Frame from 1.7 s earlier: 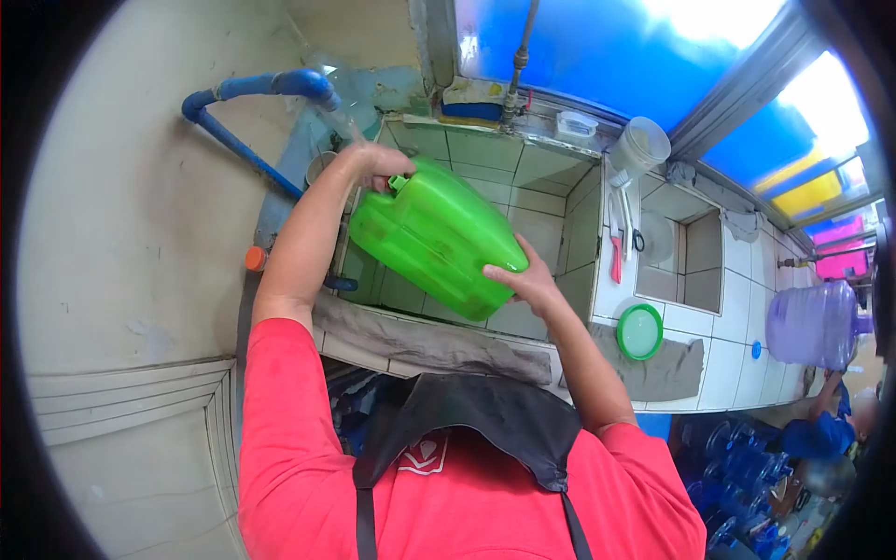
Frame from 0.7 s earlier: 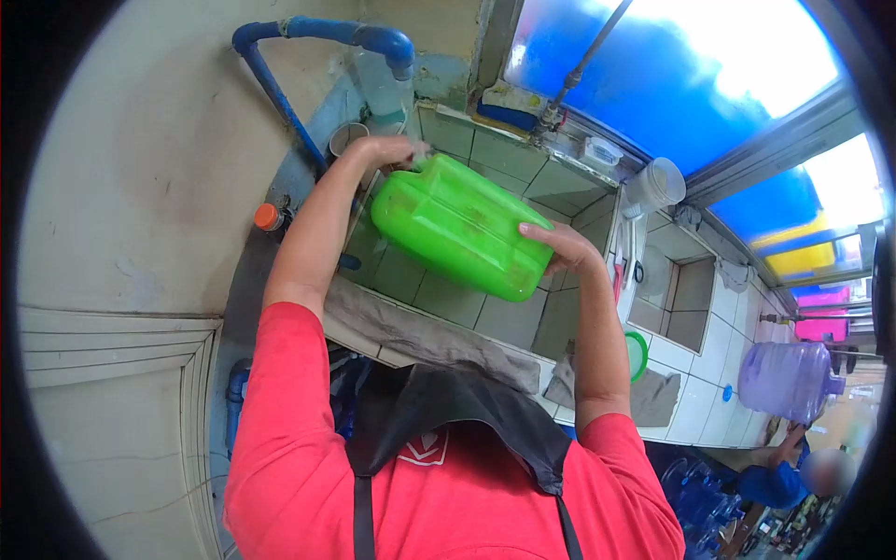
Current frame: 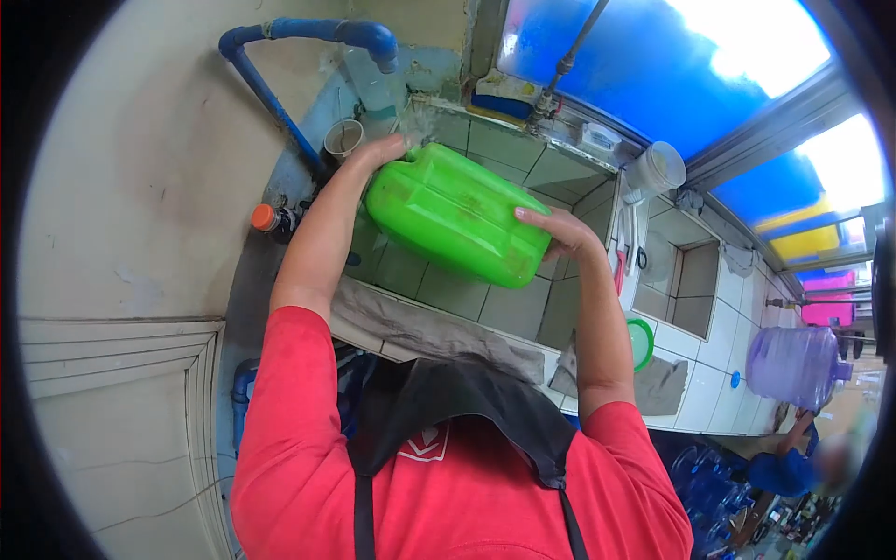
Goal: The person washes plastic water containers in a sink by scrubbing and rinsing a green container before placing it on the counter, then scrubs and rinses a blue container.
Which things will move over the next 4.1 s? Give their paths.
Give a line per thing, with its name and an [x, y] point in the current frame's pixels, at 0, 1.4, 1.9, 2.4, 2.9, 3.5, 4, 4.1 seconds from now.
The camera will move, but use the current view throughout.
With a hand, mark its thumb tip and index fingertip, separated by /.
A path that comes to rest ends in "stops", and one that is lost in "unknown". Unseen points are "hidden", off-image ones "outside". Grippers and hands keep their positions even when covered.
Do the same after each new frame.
green plastic jerrycan: [458, 216] [474, 216] [526, 174] [511, 214] [439, 223] [471, 230] [453, 215] [438, 215]
white long-handled brush: [629, 235] [629, 235] [629, 235] [629, 235] [629, 235] [629, 235] [634, 217] [629, 201]
left hand: [421, 135]/[422, 151] [495, 172]/[496, 157] [427, 86]/[415, 78] [405, 161]/[410, 159] [444, 247]/[444, 226] [416, 239]/[439, 214] [442, 152]/[422, 120] [443, 160]/[425, 116]
right hand: [520, 212]/[522, 215] [492, 297]/[494, 295] [636, 241]/[614, 235] [554, 175]/[557, 211] [375, 108]/[382, 133] [484, 151]/[490, 149] [629, 232]/[636, 237] [626, 213]/[633, 217]

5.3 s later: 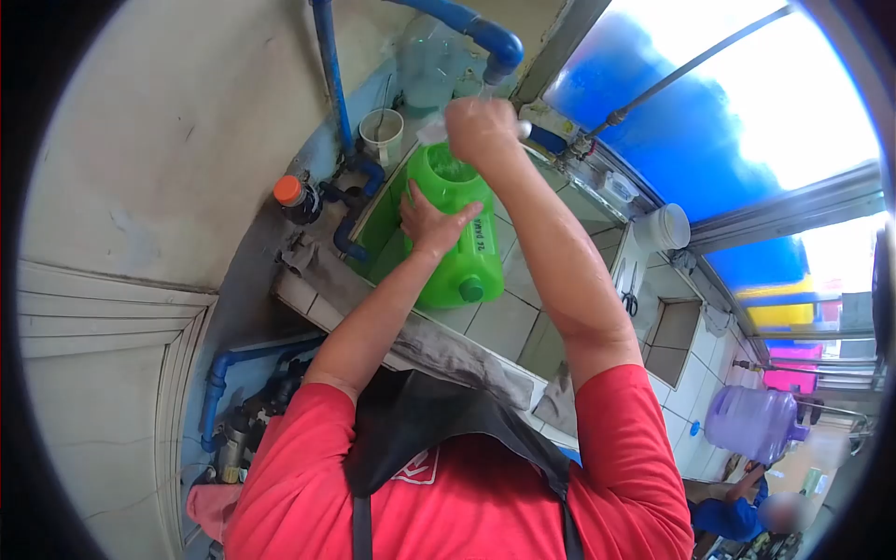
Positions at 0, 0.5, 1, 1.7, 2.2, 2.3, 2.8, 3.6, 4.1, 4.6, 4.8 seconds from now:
green plastic jerrycan: [456, 231] [456, 230] [456, 231] [458, 233] [438, 236] [438, 217] [448, 228] [519, 251] [526, 255] [568, 220] [570, 220]
white long-handled brush: [469, 132] [477, 150] [468, 155] [512, 171] [490, 177] [556, 205] [635, 284] [631, 296] stops
left hand: [478, 208]/[408, 178] [480, 209]/[410, 179] [477, 207]/[409, 175] [473, 208]/[418, 174] [458, 193]/[440, 155] [442, 181]/[424, 137] [490, 170]/[462, 168] [509, 224]/[505, 217] [434, 155]/[447, 160] [491, 206]/[500, 207] [498, 209]/[507, 210]
right hand: [461, 131]/[462, 132] [468, 157]/[470, 156] [479, 156]/[482, 152] [512, 180]/[516, 183] [495, 202]/[495, 191] [560, 235]/[562, 230] [627, 288]/[638, 288] [612, 275]/[583, 264] [644, 246]/[615, 257] [773, 268]/[712, 239] [755, 290]/[723, 235]

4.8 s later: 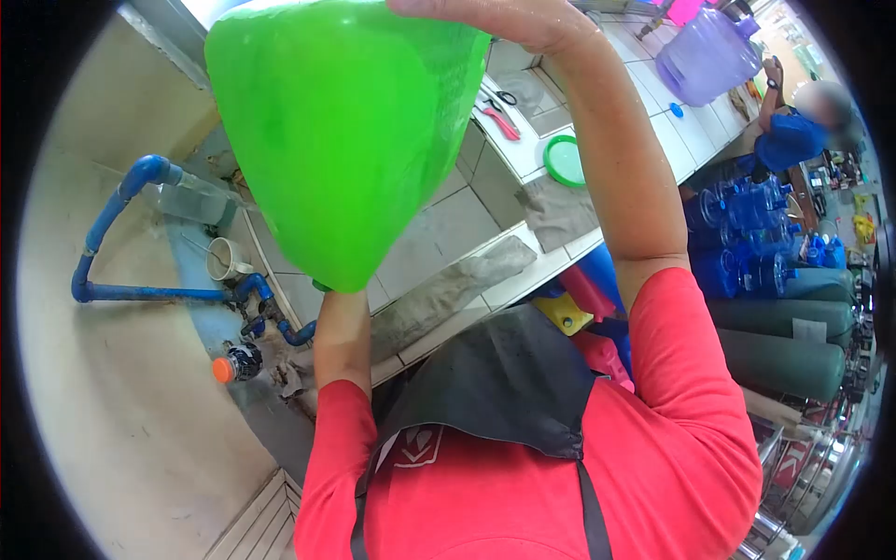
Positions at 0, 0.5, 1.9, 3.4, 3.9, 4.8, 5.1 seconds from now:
green plastic jerrycan: [350, 133] [359, 130] [694, 94] stops
left hand: [333, 186]/[344, 177] [335, 177]/[346, 159] [703, 160]/[715, 121] [587, 227]/[594, 190] [586, 227]/[594, 191] [659, 218]/[670, 199] [661, 200]/[670, 183]
right hand: outside [498, 72]/[522, 12] [697, 140]/[749, 144] [755, 167]/[774, 161] [549, 446]/[551, 455] [565, 419]/[560, 430] [608, 384]/[602, 393]

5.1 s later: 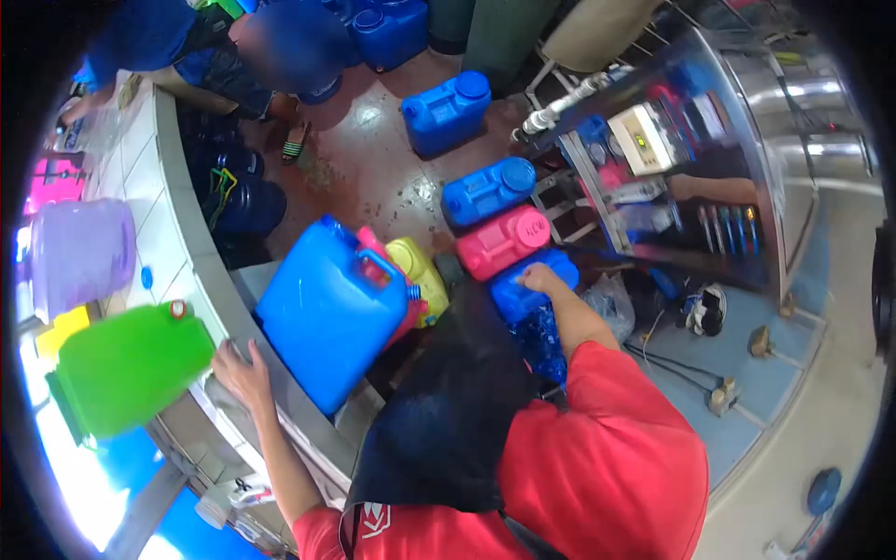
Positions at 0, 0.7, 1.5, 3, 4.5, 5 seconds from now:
blue plastic jerrycan: [445, 113] [448, 111] [433, 139] [260, 550] [352, 542] [357, 545]
left hand: [248, 343]/[223, 339] [255, 354]/[217, 344] [260, 353]/[220, 340] outside/[331, 559] outside outside
right hand: [513, 284]/[524, 285] [428, 91]/[437, 103] [421, 128]/[428, 130] outside outside outside

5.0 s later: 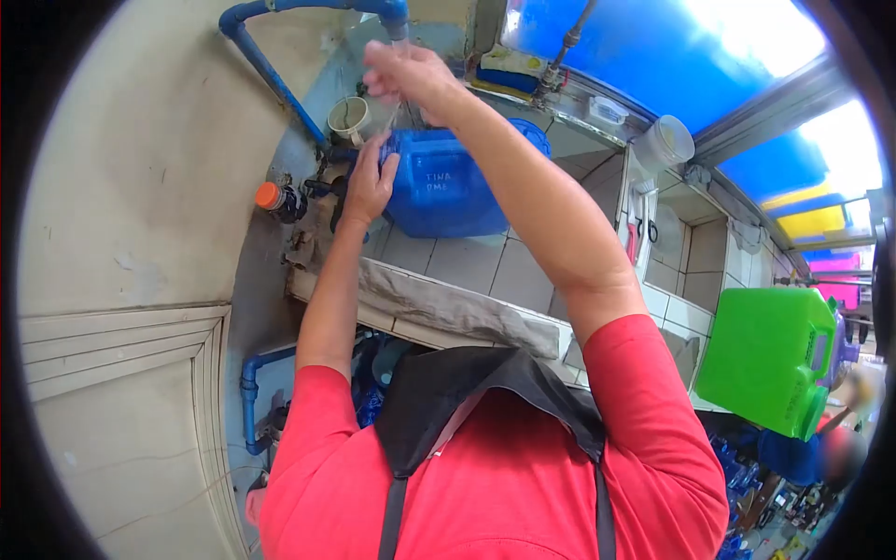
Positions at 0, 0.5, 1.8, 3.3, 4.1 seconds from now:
blue plastic jerrycan: [451, 182] [496, 174] [496, 167] [482, 176] [485, 175]
pale soapy sponge: hidden hidden hidden [526, 127] [455, 136]
left hand: [393, 153]/[388, 133] [439, 127]/[431, 116] [460, 153]/[449, 137] [472, 146]/[448, 132] [450, 105]/[451, 103]
right hand: [371, 51]/[377, 60] [484, 147]/[510, 133] [642, 102]/[642, 104] [515, 130]/[527, 113] [458, 156]/[460, 134]

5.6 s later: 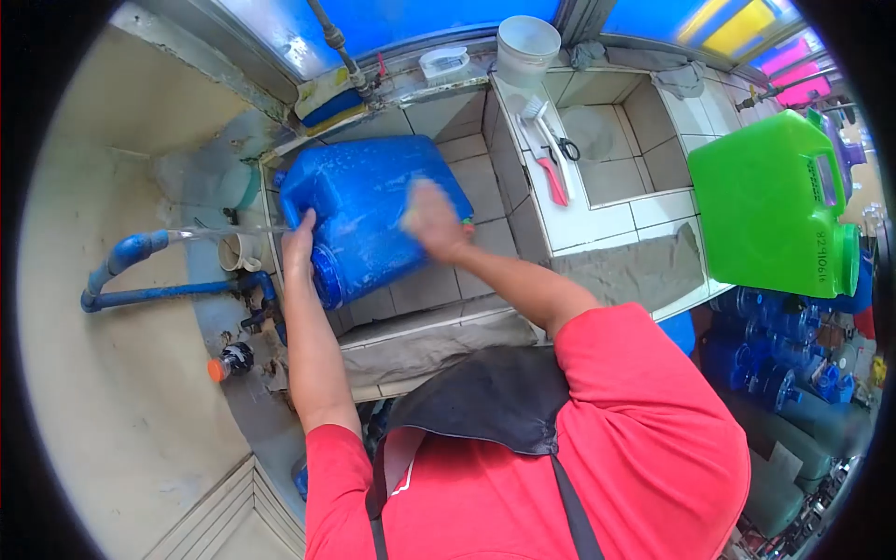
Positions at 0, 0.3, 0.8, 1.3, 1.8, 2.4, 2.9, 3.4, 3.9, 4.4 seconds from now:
blue plastic jerrycan: [371, 213] [391, 208] [391, 231] [344, 218] [346, 224] [327, 231] [372, 201] [387, 204] [383, 236] [395, 248]
pale soapy sponge: [417, 210] [387, 169] [381, 159] [376, 148] [327, 199] [270, 208] [385, 202] [367, 152] [415, 153] [451, 156]
left hand: [312, 210]/[312, 212] [334, 217]/[327, 207] [319, 255]/[317, 244] [322, 189]/[297, 171] [295, 193]/[279, 183] [301, 220]/[299, 212] [317, 212]/[315, 209] [332, 236]/[329, 222] [315, 290]/[308, 271] [341, 302]/[339, 305]
right hand: [409, 219]/[416, 187] [389, 180]/[395, 145] [479, 194]/[461, 207] [367, 157]/[369, 130] [329, 204]/[332, 185] [262, 225]/[262, 195] [373, 211]/[386, 180] [367, 172]/[372, 132] [482, 188]/[464, 196] [446, 147]/[453, 157]

